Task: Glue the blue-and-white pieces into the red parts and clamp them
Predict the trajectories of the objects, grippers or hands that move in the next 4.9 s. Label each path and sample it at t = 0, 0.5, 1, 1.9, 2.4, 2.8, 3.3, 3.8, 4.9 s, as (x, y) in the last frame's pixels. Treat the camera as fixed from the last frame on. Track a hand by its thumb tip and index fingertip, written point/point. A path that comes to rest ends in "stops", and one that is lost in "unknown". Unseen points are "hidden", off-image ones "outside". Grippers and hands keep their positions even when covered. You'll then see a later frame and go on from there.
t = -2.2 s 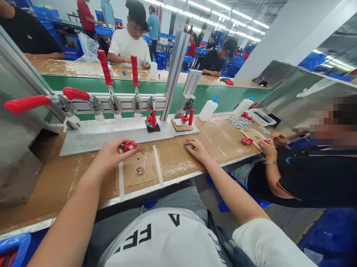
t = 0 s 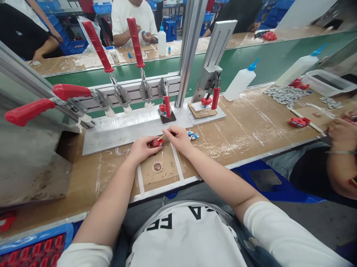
red plastic part: (156, 142) (156, 142) (154, 140) (156, 141) (155, 140) (150, 137) (149, 133) (147, 131) (161, 136)
blue-and-white piece: (191, 137) (191, 137) (191, 137) (191, 137) (191, 137) (191, 137) (187, 138) (165, 125) (165, 136)
thin glue applicator stick: (162, 136) (163, 139) (157, 159) (160, 137) (161, 136) (158, 160) hidden hidden hidden
left hand: (161, 148)/(160, 140) (160, 147)/(161, 139) (159, 144)/(160, 135) (161, 145)/(161, 136) (161, 145)/(160, 135) (158, 141)/(155, 134) (157, 137)/(151, 128) (150, 133)/(146, 122) (159, 141)/(160, 134)
right hand: (162, 130)/(169, 138) (164, 132)/(173, 140) (155, 156)/(168, 159) (162, 133)/(169, 141) (166, 131)/(173, 139) (156, 154)/(164, 154) (186, 142)/(186, 138) (160, 129)/(161, 123) (161, 130)/(162, 136)

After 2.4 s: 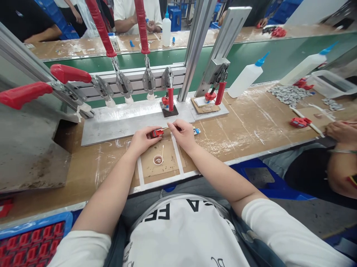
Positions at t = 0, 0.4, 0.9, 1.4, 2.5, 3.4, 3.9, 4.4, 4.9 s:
red plastic part: (157, 133) (152, 129) (150, 125) (149, 123) (166, 128) (156, 117) (156, 117) (157, 114) (158, 109)
blue-and-white piece: (191, 132) (191, 132) (189, 132) (167, 118) (167, 129) hidden hidden hidden hidden
thin glue applicator stick: (163, 128) (159, 153) hidden hidden hidden hidden hidden hidden hidden
red-handled toggle clamp: (171, 99) (171, 99) (171, 99) (171, 99) (171, 99) (177, 92) (179, 68) (179, 61) (179, 61)
left hand: (162, 138)/(161, 129) (160, 134)/(156, 127) (159, 130)/(152, 121) (152, 125)/(148, 114) (160, 134)/(162, 127) (165, 119)/(161, 112) (165, 121)/(162, 113) (165, 119)/(159, 112) (163, 113)/(157, 107)
right hand: (169, 123)/(175, 133) (158, 147)/(165, 147) (187, 136)/(188, 133) (163, 122)/(163, 115) (163, 122)/(164, 129) (188, 73)/(186, 97) (187, 68)/(171, 74) (167, 104)/(171, 99) (169, 103)/(171, 103)

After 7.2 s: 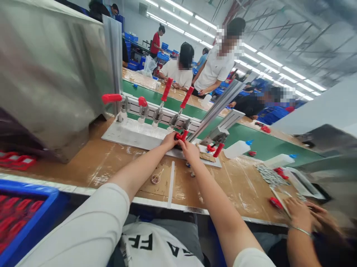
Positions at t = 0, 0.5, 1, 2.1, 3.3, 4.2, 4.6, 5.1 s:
red plastic part: hidden hidden hidden (161, 158) (161, 159) (159, 154) (174, 149) (174, 156)
blue-and-white piece: (188, 164) (188, 164) (188, 164) (188, 164) (188, 164) (188, 164) (191, 162) (181, 156)
thin glue applicator stick: hidden hidden hidden (171, 156) (169, 158) (161, 174) hidden hidden
left hand: (182, 142)/(182, 135) (81, 170)/(64, 165) unknown
right hand: (182, 141)/(183, 147) (167, 162)/(174, 169) (160, 175)/(167, 179) (175, 153)/(179, 161) (171, 156)/(176, 162) (165, 170)/(171, 172) (190, 165)/(190, 164) (182, 159)/(179, 153)

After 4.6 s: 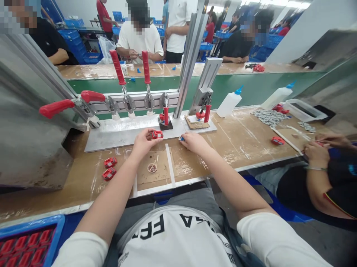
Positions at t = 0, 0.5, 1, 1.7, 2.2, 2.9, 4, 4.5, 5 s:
red plastic part: (157, 135) (160, 141) (174, 140) (200, 137) (205, 128) (193, 116) (198, 113) stops
blue-and-white piece: (182, 139) (167, 138) (181, 136) (205, 131) hidden hidden hidden hidden hidden
red-handled toggle clamp: (207, 113) (207, 113) (207, 113) (207, 113) (207, 113) (207, 113) (231, 78) (218, 105) (219, 104)
left hand: (163, 141)/(158, 133) (166, 147)/(165, 134) (178, 140)/(180, 135) (204, 126)/(202, 135) (214, 133)/(210, 127) (200, 119)/(194, 119) (204, 115)/(199, 114) stops
right hand: (182, 142)/(182, 141) (168, 141)/(164, 137) (184, 141)/(178, 134) (205, 142)/(200, 129) (209, 126)/(207, 125) (217, 104)/(218, 99) (225, 75)/(218, 77) (219, 113)/(216, 102) (221, 107)/(218, 99)

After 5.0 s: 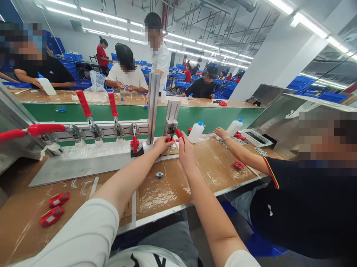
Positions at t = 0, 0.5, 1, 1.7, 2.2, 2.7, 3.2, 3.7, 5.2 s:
red plastic part: (59, 200) (59, 200) (59, 200) (105, 173) (113, 175) (118, 178) (118, 178) (118, 177) (123, 184)
blue-and-white piece: (160, 175) (160, 175) (160, 175) (160, 175) (160, 175) (160, 175) (160, 175) (160, 175) (148, 181)
thin glue applicator stick: hidden hidden hidden (111, 198) (115, 196) (124, 173) (123, 175) (125, 174) hidden
red-handled toggle clamp: (179, 135) (177, 140) (175, 142) stops
left hand: (175, 142)/(170, 142) (174, 146)/(170, 142) (76, 179)/(72, 177) (109, 176)/(110, 171) (119, 180)/(121, 171) (123, 182)/(124, 174) (123, 182)/(124, 174) (123, 182)/(124, 172) (127, 190)/(124, 169)
right hand: (180, 138)/(179, 131) (173, 145)/(175, 147) (158, 155)/(161, 157) (111, 197)/(119, 200) (115, 189)/(128, 190) (126, 168)/(135, 174) (126, 171)/(135, 176) (128, 169)/(135, 175) (147, 178)/(144, 174)

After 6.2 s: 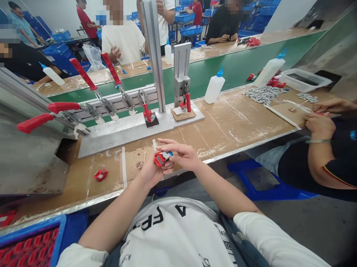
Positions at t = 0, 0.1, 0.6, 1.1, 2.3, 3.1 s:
red plastic part: (160, 159) (160, 160) (151, 146) (134, 137) (132, 137) (142, 120)
blue-and-white piece: (167, 155) (167, 156) (156, 140) (131, 132) (130, 134) (145, 117)
left hand: (166, 148)/(167, 157) (165, 148)/(167, 158) (151, 132)/(158, 135) (131, 130)/(132, 129) (133, 135)/(133, 132) (147, 122)/(143, 115)
right hand: (169, 159)/(160, 151) (168, 160)/(158, 153) (160, 153)/(150, 136) (146, 108)/(152, 117) (138, 112)/(143, 117) (142, 108)/(141, 106)

